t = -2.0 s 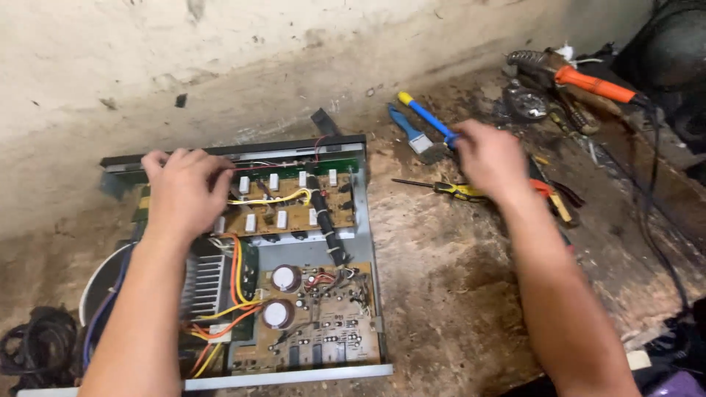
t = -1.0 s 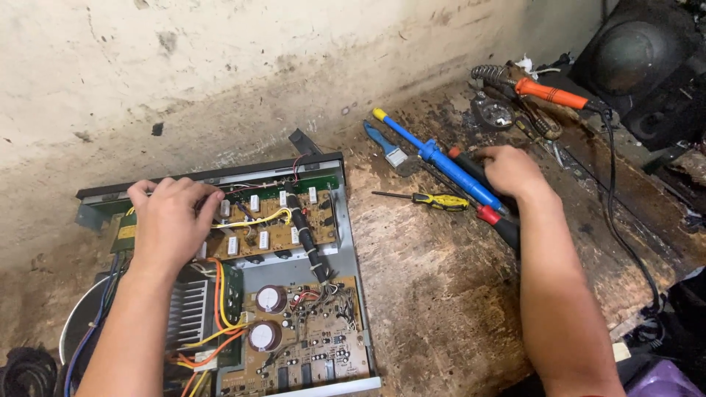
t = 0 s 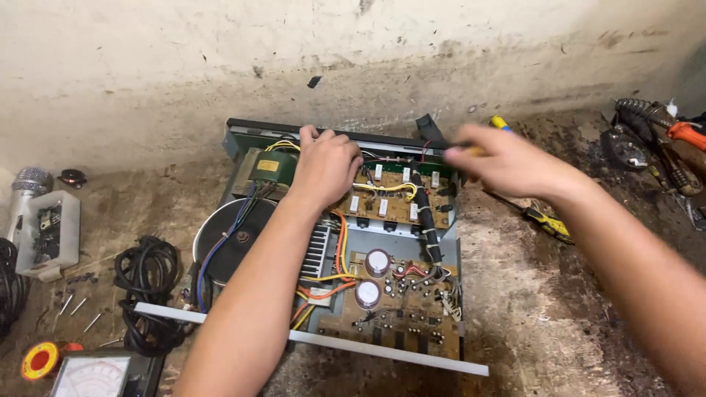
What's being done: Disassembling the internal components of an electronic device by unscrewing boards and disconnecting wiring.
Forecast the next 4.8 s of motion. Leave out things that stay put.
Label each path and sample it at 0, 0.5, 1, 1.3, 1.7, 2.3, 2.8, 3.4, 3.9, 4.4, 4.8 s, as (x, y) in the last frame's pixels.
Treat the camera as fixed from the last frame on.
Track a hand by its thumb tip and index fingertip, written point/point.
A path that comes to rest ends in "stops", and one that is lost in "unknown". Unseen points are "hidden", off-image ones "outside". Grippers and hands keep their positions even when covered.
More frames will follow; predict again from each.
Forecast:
yellow-handled cutting pliers: (468, 151) hidden hidden hidden hidden hidden (396, 161) (410, 154) hidden hidden hidden
right hand: (453, 153)/(450, 153) (415, 153)/(421, 157) (406, 159)/(412, 164) (391, 156)/(401, 163) (400, 157)/(409, 164) (410, 164)/(420, 167) (408, 160)/(417, 166) (428, 156)/(441, 159) (412, 155)/(423, 164) (411, 158)/(422, 162) (408, 154)/(417, 160)

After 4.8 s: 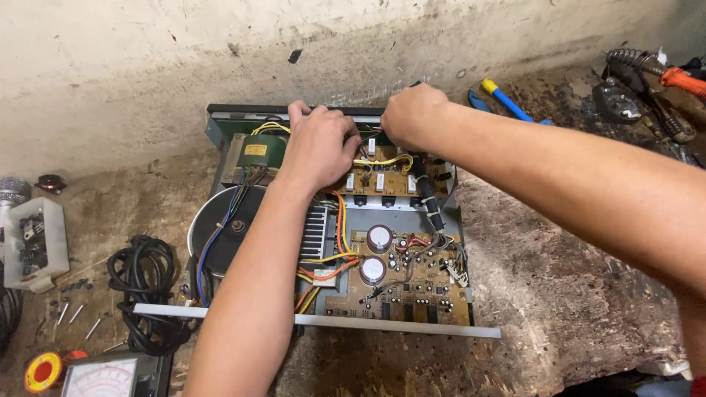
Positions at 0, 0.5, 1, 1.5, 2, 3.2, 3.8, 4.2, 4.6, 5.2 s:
yellow-handled cutting pliers: hidden (410, 120) (431, 129) (404, 124) (419, 119) (427, 125) (426, 123) (414, 124) (415, 125) (424, 100)
black wrapped wire bundle: (427, 196) (427, 196) (427, 196) (427, 196) (427, 196) (417, 186) (412, 186) (412, 188) (412, 188) (426, 184)
left hand: (356, 138)/(351, 141) (359, 127)/(352, 128) (355, 125)/(351, 125) (382, 128)/(367, 127) (429, 151)/(399, 141) (408, 148)/(397, 143) (402, 152)/(396, 137) (404, 154)/(397, 136) (405, 154)/(399, 137) (411, 134)/(402, 138)
right hand: (400, 123)/(410, 130) (426, 116)/(438, 119) (413, 141)/(429, 112) (416, 138)/(408, 127) (419, 135)/(424, 119) (443, 129)/(448, 129) (447, 119)/(450, 121) (438, 107)/(442, 111) (440, 113)/(443, 124) (430, 114)/(431, 112)

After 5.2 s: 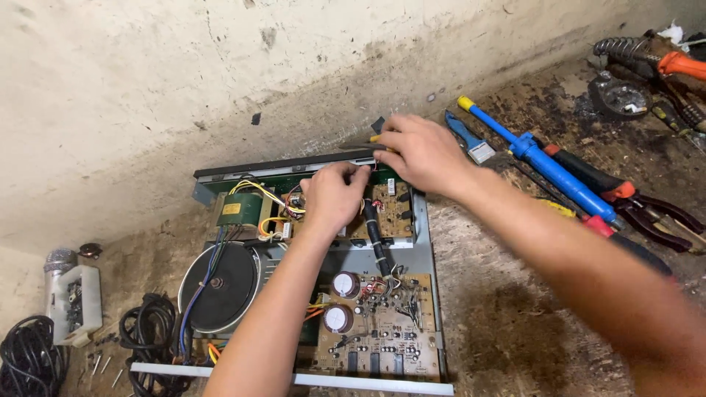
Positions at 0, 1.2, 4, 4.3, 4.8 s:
yellow-handled cutting pliers: (372, 142) (422, 71) (483, 198) stops
small black fan with red wire: (378, 125) (398, 117) (538, 120) stops
left hand: (366, 175)/(362, 178) (351, 171)/(352, 169) outside (220, 313)/(226, 292) (272, 233)/(258, 244)
right hand: (378, 155)/(382, 151) (427, 100)/(425, 90) (429, 229)/(431, 188) (426, 226)/(432, 182) (430, 208)/(434, 179)

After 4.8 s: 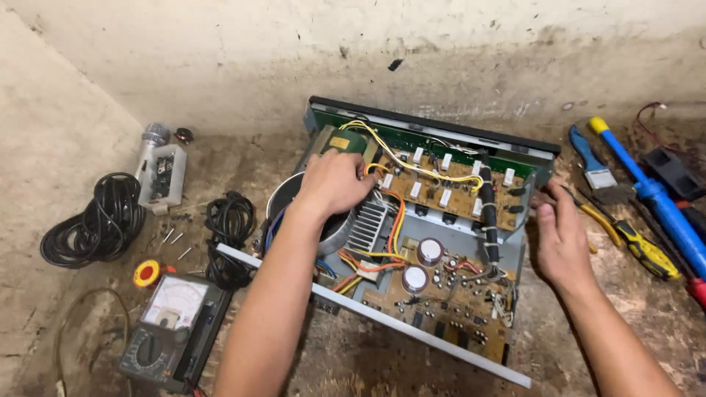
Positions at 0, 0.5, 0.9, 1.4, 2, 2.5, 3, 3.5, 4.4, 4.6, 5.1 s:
left hand: (380, 175)/(358, 182) (373, 175)/(353, 188) (372, 171)/(352, 187) (372, 164)/(354, 188) (376, 161)/(361, 190) stops
right hand: (545, 209)/(550, 184) (557, 203)/(545, 188) (554, 203)/(538, 194) stops

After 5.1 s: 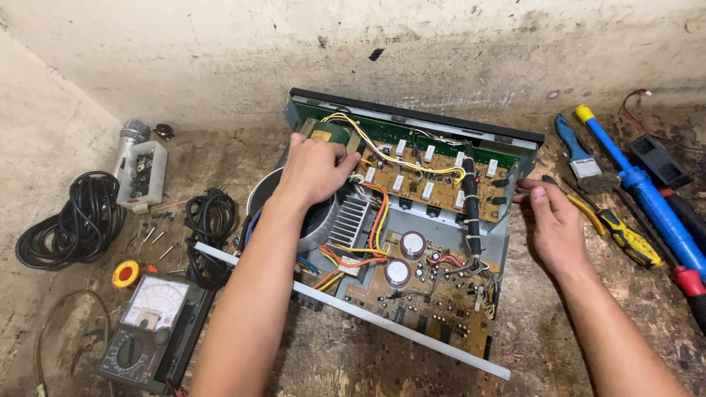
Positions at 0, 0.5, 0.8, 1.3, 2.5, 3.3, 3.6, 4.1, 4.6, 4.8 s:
yellow wires with white plug: (447, 171) (447, 171) (447, 171) hidden (457, 179) (442, 136) (436, 136) (433, 117) stops
black wrapped wire bundle: (471, 204) (471, 204) (471, 204) (471, 204) (471, 204) (471, 204) (493, 198) (484, 196) stops
left hand: (360, 153)/(341, 175) (354, 146)/(336, 170) (405, 156)/(405, 137) (460, 196)/(454, 183) (459, 191)/(456, 180) (443, 142)/(441, 132) (437, 141)/(435, 132) (436, 123)/(438, 111) stops
right hand: (536, 191)/(522, 185) (537, 192)/(524, 185) (536, 191)/(521, 184) (538, 190)/(521, 183) (539, 191)/(521, 186) (471, 233)/(466, 215) (486, 231)/(495, 215) (484, 225)/(488, 189) (476, 225)/(484, 195) (488, 225)/(503, 185)

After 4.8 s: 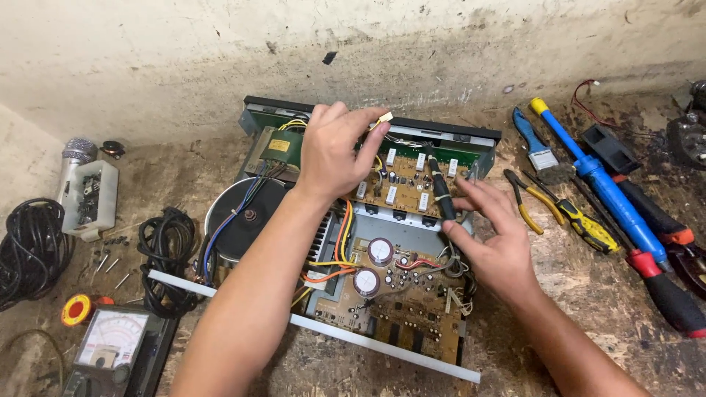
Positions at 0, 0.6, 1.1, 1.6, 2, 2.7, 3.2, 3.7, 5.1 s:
right hand: (450, 226)/(460, 184) (448, 260)/(442, 223) (421, 262)/(424, 258) (409, 274)/(405, 259) (407, 287)/(397, 270) (464, 238)/(444, 228) (469, 249)/(448, 249) (398, 279)/(395, 264) (465, 264)/(459, 268)

